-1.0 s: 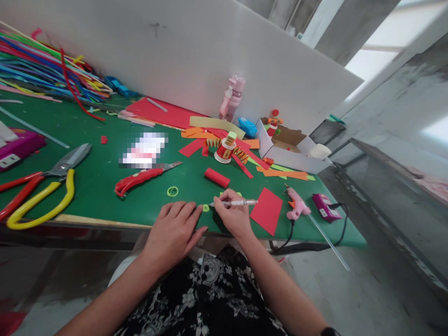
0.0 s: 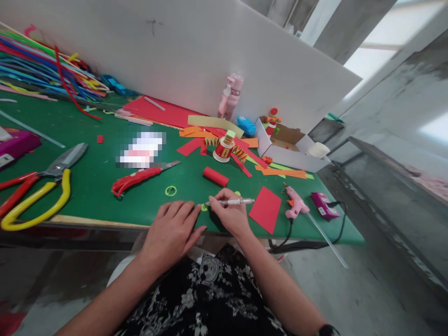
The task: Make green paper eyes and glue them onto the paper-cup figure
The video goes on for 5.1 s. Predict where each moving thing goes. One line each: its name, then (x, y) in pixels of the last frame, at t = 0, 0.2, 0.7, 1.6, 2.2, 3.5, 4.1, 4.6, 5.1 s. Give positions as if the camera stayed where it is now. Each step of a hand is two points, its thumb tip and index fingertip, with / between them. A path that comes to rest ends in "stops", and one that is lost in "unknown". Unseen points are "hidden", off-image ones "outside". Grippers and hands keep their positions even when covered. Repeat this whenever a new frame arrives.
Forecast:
left hand: (203, 223)/(202, 206) (203, 223)/(202, 207) (188, 209)/(196, 203) (179, 213)/(198, 205) (178, 218)/(200, 213) stops

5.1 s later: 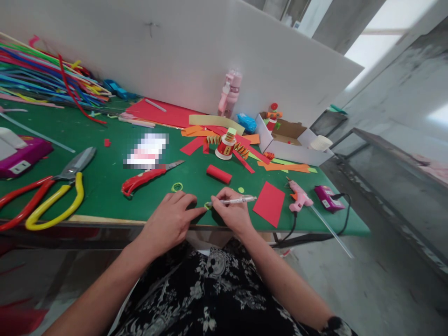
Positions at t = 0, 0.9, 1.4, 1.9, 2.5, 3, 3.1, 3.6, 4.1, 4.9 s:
white pen: (233, 201) (245, 197) (239, 198) (229, 202) stops
left hand: (187, 214)/(206, 209) (216, 225)/(213, 208) (196, 227)/(203, 215) stops
right hand: (211, 197)/(217, 205) (225, 190)/(230, 200) (218, 193)/(223, 201) (207, 199)/(213, 206) stops

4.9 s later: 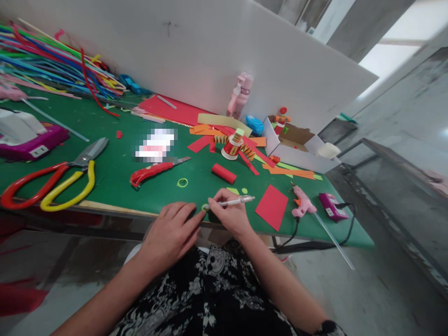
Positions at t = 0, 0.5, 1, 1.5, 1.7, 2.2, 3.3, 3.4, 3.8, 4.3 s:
white pen: (231, 203) (239, 196) (236, 217) (237, 191) (236, 196) (233, 201) stops
left hand: (197, 225)/(205, 212) (196, 225)/(205, 213) (200, 223)/(202, 209) (208, 228)/(208, 210) (207, 227)/(208, 210) (206, 226)/(207, 210) stops
right hand: (208, 199)/(215, 207) (220, 187)/(221, 191) (217, 206)/(210, 206) (223, 181)/(221, 185) (215, 187)/(221, 192) (210, 196)/(218, 202) stops

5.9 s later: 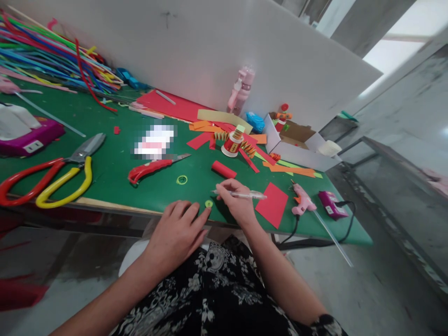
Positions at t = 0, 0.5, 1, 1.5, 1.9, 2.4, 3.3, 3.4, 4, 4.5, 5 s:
white pen: (239, 194) (247, 217) (239, 212) (236, 218) (234, 200) (231, 199) stops
left hand: (204, 224)/(209, 209) (194, 218)/(202, 207) (187, 218)/(202, 209) (188, 218)/(199, 207) (196, 223)/(202, 209) (198, 223)/(203, 208) (196, 223)/(202, 208) stops
right hand: (217, 186)/(218, 192) (220, 199)/(212, 204) (211, 196)/(204, 195) (213, 202)/(206, 201) (211, 191)/(214, 192) (205, 196)/(213, 202) stops

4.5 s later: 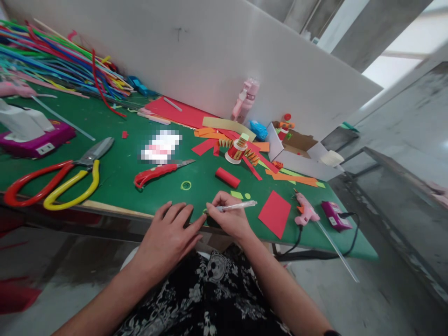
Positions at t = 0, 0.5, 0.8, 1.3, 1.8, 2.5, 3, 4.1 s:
white pen: (233, 207) (233, 206) (233, 207) (234, 206) (254, 213) (285, 235) stops
green paper disc with drawn eye: (205, 212) (205, 212) (205, 212) (205, 212) (207, 214) (229, 241) (242, 231) (250, 237)
left hand: (197, 228)/(205, 215) (197, 228)/(205, 216) (196, 227)/(205, 216) (196, 227)/(205, 215) (194, 226)/(205, 217) (195, 237)/(221, 241) (181, 197)/(194, 187) (255, 242)/(238, 235)
right hand: (207, 204)/(215, 210) (207, 204)/(216, 210) (207, 204)/(215, 210) (208, 203)/(216, 210) (229, 198)/(231, 200) (228, 219)/(225, 232) (242, 232)/(242, 231) (249, 238)/(242, 235)

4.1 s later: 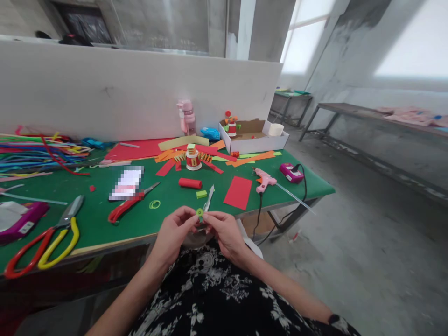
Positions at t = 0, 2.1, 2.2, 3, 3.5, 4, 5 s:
green paper disc with drawn eye: (200, 214) (216, 198) (216, 197) (215, 204) stops
red and yellow handled scissors: (58, 231) (136, 237) (161, 233) (204, 237) (207, 234) stops
left hand: (204, 215)/(197, 218) (153, 238)/(146, 221) (172, 238)/(168, 218) (195, 248)/(204, 219) stops
right hand: (200, 215)/(200, 217) (216, 199)/(221, 203) (216, 198)/(221, 202) (215, 206)/(222, 209) stops

